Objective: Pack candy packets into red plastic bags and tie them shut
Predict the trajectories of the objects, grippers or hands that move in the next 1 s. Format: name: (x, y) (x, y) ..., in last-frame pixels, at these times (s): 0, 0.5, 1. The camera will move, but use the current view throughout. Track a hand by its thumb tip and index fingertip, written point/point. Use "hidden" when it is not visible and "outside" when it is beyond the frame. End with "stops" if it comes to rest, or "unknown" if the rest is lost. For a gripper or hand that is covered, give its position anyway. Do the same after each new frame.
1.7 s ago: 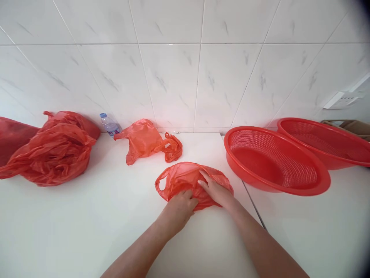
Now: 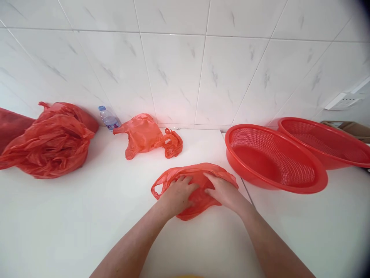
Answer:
red plastic bag: (195, 189) (193, 186) (193, 180)
left hand: (190, 202)/(200, 189) (185, 180)/(196, 165) (176, 183)/(180, 180)
right hand: (208, 189)/(204, 175) (211, 192)/(203, 181) (207, 175)/(206, 164)

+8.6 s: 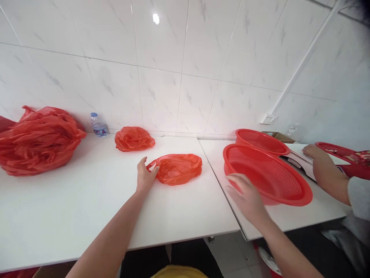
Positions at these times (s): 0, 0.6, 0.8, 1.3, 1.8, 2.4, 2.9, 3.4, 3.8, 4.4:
red plastic bag: (177, 168) (179, 164) (177, 162) (178, 161) (184, 167) (179, 162) (183, 156) (182, 162) (182, 164) (183, 156)
left hand: (157, 166)/(146, 158) (160, 166)/(152, 156) (161, 165)/(151, 155) (183, 177)/(185, 173) (184, 169)/(189, 167) (161, 171)/(149, 161) (172, 152)/(175, 147) (168, 170)/(173, 163) (173, 176)/(178, 170) (174, 163)/(175, 161)
right hand: (229, 185)/(228, 176) (198, 161)/(199, 162) (197, 160)/(199, 160) (199, 157)/(199, 158) (205, 154)/(205, 157) (179, 172)/(177, 166) (188, 161)/(184, 157) (190, 158)/(187, 156) (189, 159)/(187, 155) (202, 149)/(199, 151)

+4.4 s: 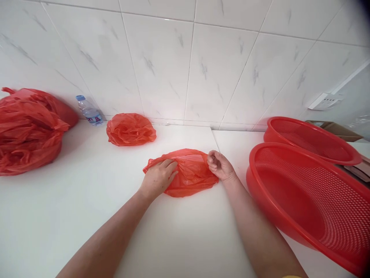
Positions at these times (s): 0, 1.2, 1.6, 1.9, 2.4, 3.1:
red plastic bag: (185, 172) (185, 161) stops
left hand: (174, 170)/(177, 166) (187, 185)/(194, 183) (185, 183)/(191, 177) (185, 181)/(192, 170) (211, 165)/(204, 139) (220, 178)/(224, 151)
right hand: (216, 153)/(212, 154) (235, 146)/(223, 146) (240, 147)/(226, 147) (241, 146)/(233, 158) (228, 133)/(227, 157) (236, 136)/(234, 173)

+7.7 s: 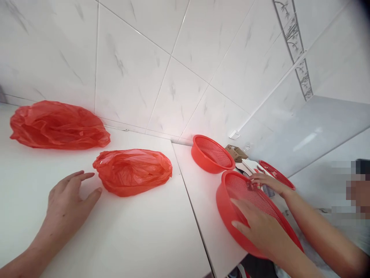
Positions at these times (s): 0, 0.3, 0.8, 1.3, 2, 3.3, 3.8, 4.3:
red plastic colander basket: (251, 212) (261, 221) (248, 175) stops
red plastic colander basket: (212, 154) (212, 154) (212, 154) (212, 154) (201, 163) (211, 161) stops
left hand: (98, 186)/(92, 175) (99, 188)/(94, 175) (99, 189)/(94, 175) (100, 189)/(94, 176) (99, 189)/(95, 177) (103, 166)/(88, 156) unknown
right hand: (238, 219)/(233, 201) (254, 233)/(244, 218) (242, 226)/(240, 210) (207, 175)/(212, 162) (210, 188)/(212, 177) (145, 193)/(144, 188) (150, 187)/(152, 177) (178, 201)/(176, 192)

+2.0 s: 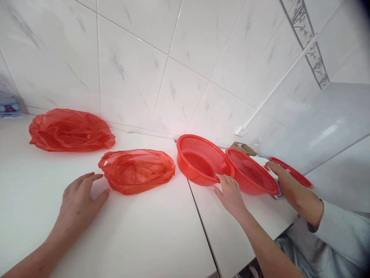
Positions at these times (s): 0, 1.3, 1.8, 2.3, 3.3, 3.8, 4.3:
left hand: (105, 188)/(101, 176) (108, 166)/(94, 157) unknown
right hand: (214, 185)/(216, 175) (148, 191)/(147, 186) (153, 185)/(154, 175) (179, 198)/(177, 190) (178, 211)/(180, 193) (179, 204)/(178, 183) (199, 186)/(202, 171)

